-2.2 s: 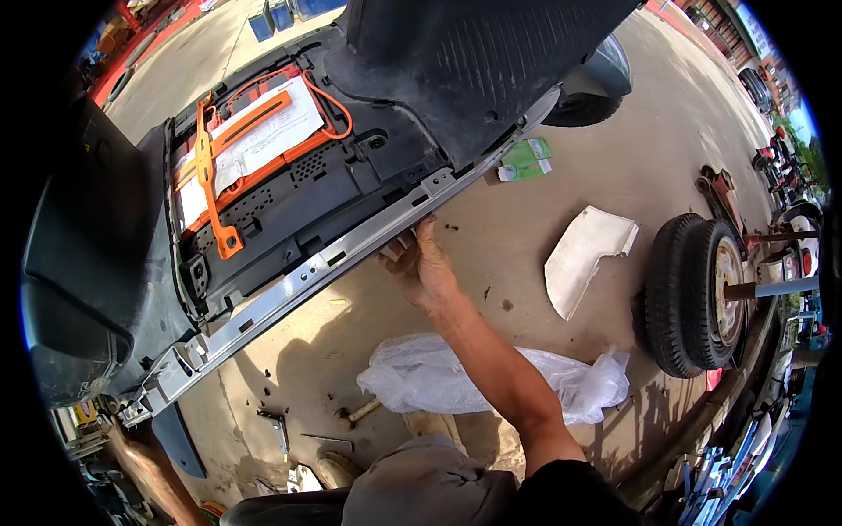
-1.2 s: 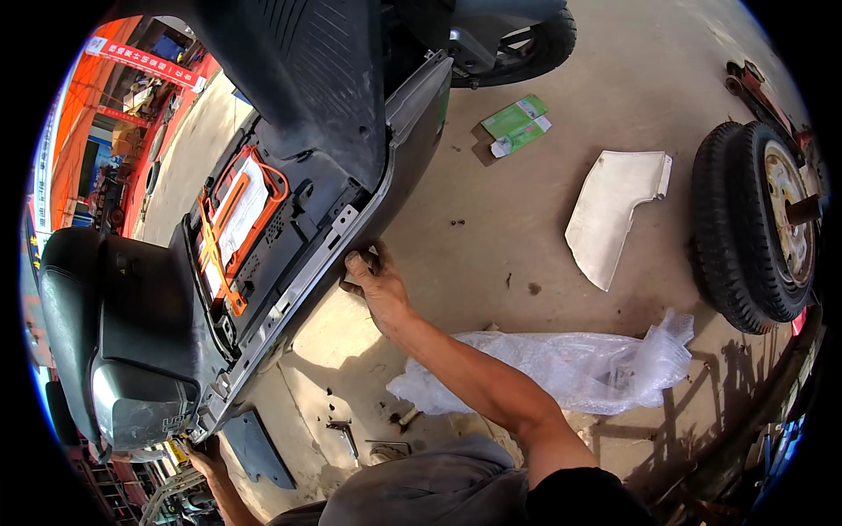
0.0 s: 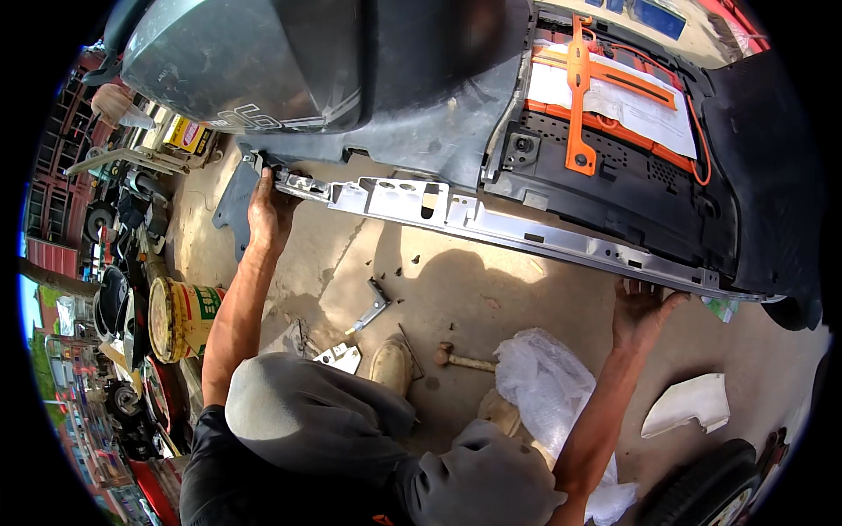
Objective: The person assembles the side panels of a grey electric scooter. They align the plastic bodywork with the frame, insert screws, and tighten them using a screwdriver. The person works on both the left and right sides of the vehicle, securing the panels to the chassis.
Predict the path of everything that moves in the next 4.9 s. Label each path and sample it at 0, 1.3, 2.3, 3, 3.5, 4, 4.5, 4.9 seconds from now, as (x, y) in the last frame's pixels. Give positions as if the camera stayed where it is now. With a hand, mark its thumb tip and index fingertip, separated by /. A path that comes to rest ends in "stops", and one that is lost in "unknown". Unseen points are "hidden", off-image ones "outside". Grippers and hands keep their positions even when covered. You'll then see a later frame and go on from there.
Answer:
long grey scooter side panel: (507, 231) (521, 222) (543, 222) (523, 235) (521, 222) (516, 226) (495, 220) (479, 210)
left hand: (265, 171)/(283, 170) (324, 178)/(354, 168) (332, 172)/(358, 166) (317, 177)/(342, 168) (311, 173)/(335, 161) (302, 174)/(329, 162) (311, 180)/(335, 167) (327, 173)/(350, 166)
right hand: (688, 298)/(663, 261) (745, 318)/(726, 283) (771, 319)/(753, 295) (751, 323)/(741, 301) (750, 303)/(739, 279) (750, 306)/(740, 284) (640, 288)/(621, 258) (636, 274)/(605, 242)

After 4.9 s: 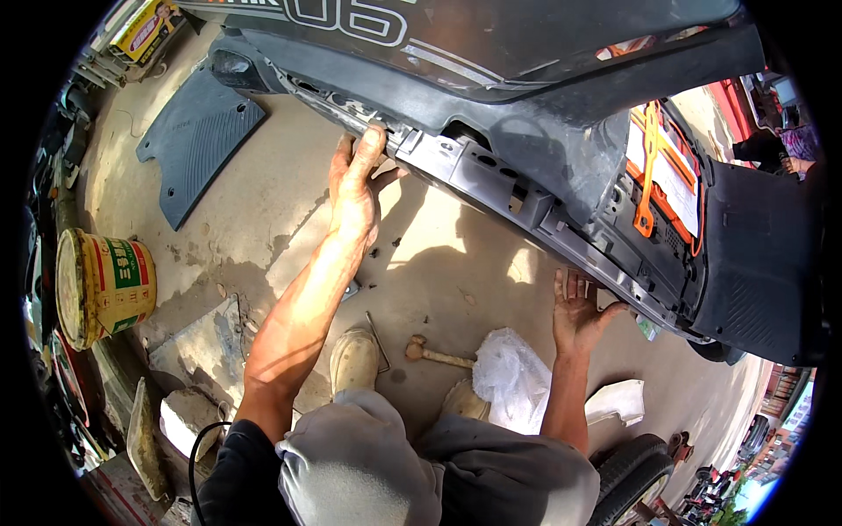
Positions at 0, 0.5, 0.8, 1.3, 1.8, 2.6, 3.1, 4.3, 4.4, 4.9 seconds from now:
long grey scooter side panel: (526, 224) (537, 217) (468, 191) (407, 149) (407, 132) (373, 119) (377, 121) (393, 112) (392, 106) (410, 123)
left hand: (370, 129)/(383, 124) (407, 132)/(385, 119) (437, 143)/(395, 124) (424, 153)/(381, 131) (427, 156)/(387, 129) (374, 152)/(379, 131) (380, 174)/(382, 131) (396, 161)/(389, 118) (392, 154)/(390, 114) (412, 146)/(404, 118)
right hand: (628, 307)/(595, 269) (635, 308)/(593, 271) (563, 329)/(559, 299) (374, 93)/(321, 64) (408, 85)/(332, 26) (422, 84)/(357, 75) (435, 96)/(405, 80) (430, 102)/(371, 94) (434, 107)/(382, 95) (421, 96)/(378, 88)

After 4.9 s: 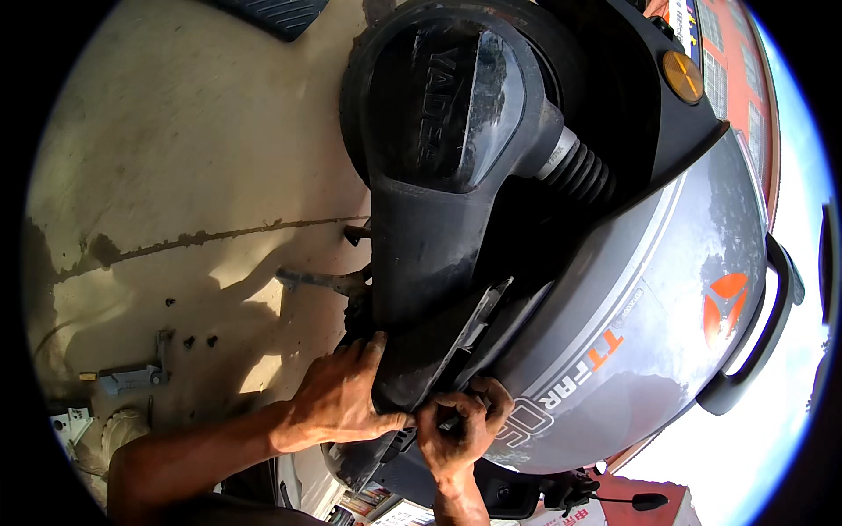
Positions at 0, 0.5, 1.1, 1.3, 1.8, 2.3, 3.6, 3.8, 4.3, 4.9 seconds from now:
long grey scooter side panel: (401, 388) (404, 396) (394, 394) (394, 392) (397, 393) (394, 390) (402, 378) (401, 380) (403, 391) (367, 418)
left hand: (406, 422)/(374, 336) (423, 426)/(381, 335) (407, 409)/(371, 325) (402, 412)/(370, 331) (407, 416)/(370, 332) (399, 410)/(368, 330) (400, 400)/(374, 322) (401, 405)/(376, 333) (404, 409)/(373, 331) (398, 399)/(353, 304)
right hand: (438, 406)/(444, 398) (515, 399)/(505, 381) (505, 266)/(511, 263) (506, 276)/(520, 266) (486, 299)/(501, 277) (481, 300)/(497, 267) (497, 272)/(498, 255) (500, 273)/(500, 256) (430, 500)/(439, 486) (296, 440)/(290, 423)

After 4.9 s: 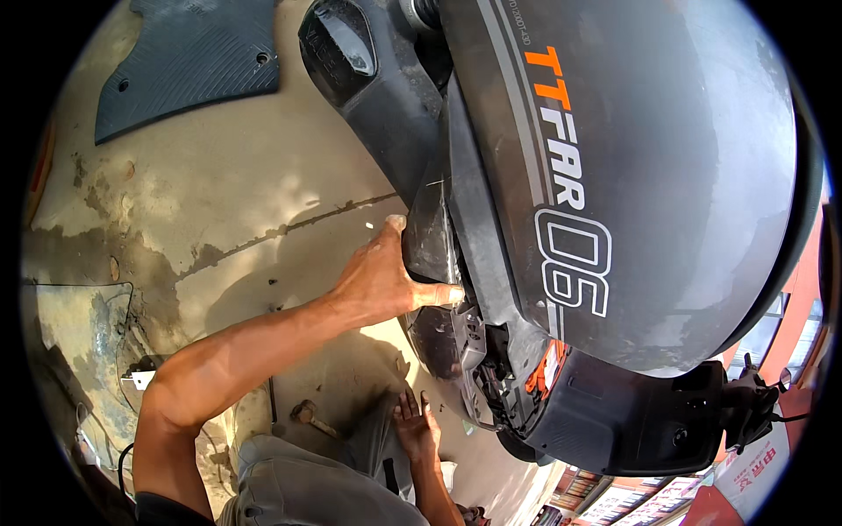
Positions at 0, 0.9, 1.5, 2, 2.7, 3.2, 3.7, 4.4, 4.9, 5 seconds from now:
long grey scooter side panel: (441, 335) (433, 354) (432, 338) (431, 350) (442, 336) (462, 349) (449, 347) stops
left hand: (458, 299)/(402, 228) (435, 262)/(394, 195) (443, 154)/(450, 137) (455, 141)/(472, 130) (468, 163)/(475, 144) (467, 187)/(463, 146) (452, 247)/(434, 185) (447, 243)/(424, 163) (457, 255)/(426, 168) (459, 261)/(429, 172)
right hand: (429, 409)/(424, 394) (412, 393)/(423, 384) (413, 378)/(416, 363) (413, 383)/(416, 374) (410, 393)/(417, 383) (430, 390)/(436, 378) (424, 389)/(433, 376) stops

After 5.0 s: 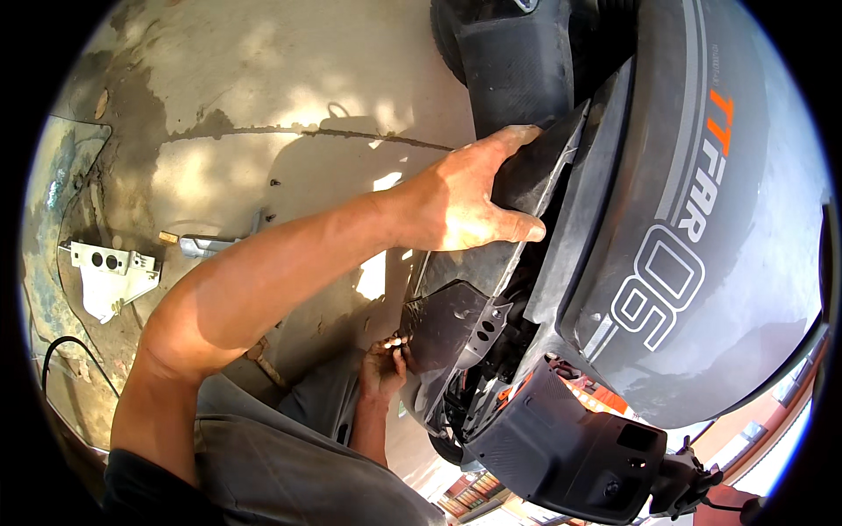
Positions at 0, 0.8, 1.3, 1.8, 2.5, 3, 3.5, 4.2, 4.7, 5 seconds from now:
long grey scooter side panel: (450, 326) (445, 344) (454, 337) (456, 341) (465, 333) (461, 308) (452, 297) (443, 321) (457, 315) (459, 317)
left hand: (542, 235)/(530, 132) (520, 246)/(504, 155) (536, 241)/(517, 142) (541, 254)/(537, 160) (543, 254)/(535, 158) (535, 251)/(526, 163) (530, 246)/(523, 161) (543, 245)/(526, 213) (547, 245)/(523, 199) (544, 241)/(523, 201)
right hand: (394, 352)/(407, 341) (404, 373)/(413, 356) (413, 357)/(421, 343) (410, 362)/(420, 346) (408, 363)/(409, 339) (537, 347)/(526, 307) (564, 315)/(539, 342) (558, 322)/(530, 309) (560, 315)/(538, 365) (549, 325)/(543, 360)

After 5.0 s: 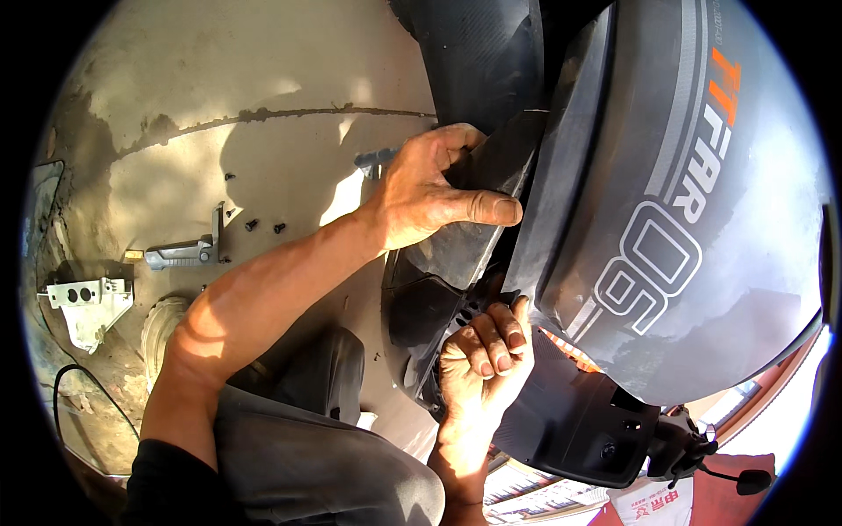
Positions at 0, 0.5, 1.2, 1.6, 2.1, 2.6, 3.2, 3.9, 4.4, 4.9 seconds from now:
long grey scooter side panel: (428, 305) (446, 312) (439, 312) (436, 322) (430, 323) (438, 324) (448, 325) (460, 324) (466, 331) (463, 331)
left hand: (517, 219)/(493, 171) (517, 218)/(491, 169) (514, 191)/(503, 156) (506, 170)/(499, 126) (486, 200)/(473, 164) (472, 196)/(456, 145) (514, 236)/(477, 133) (498, 287)/(484, 141) (486, 310)/(477, 158) (486, 308)/(469, 157)
right hand: (529, 303)/(522, 344) (456, 381)/(459, 342) (420, 381)/(405, 336) (408, 372)/(400, 337) (407, 376)/(397, 334) (414, 381)/(406, 343) (430, 395)/(416, 341) (442, 393)/(428, 340) (447, 394)/(419, 351) (448, 400)/(455, 398)

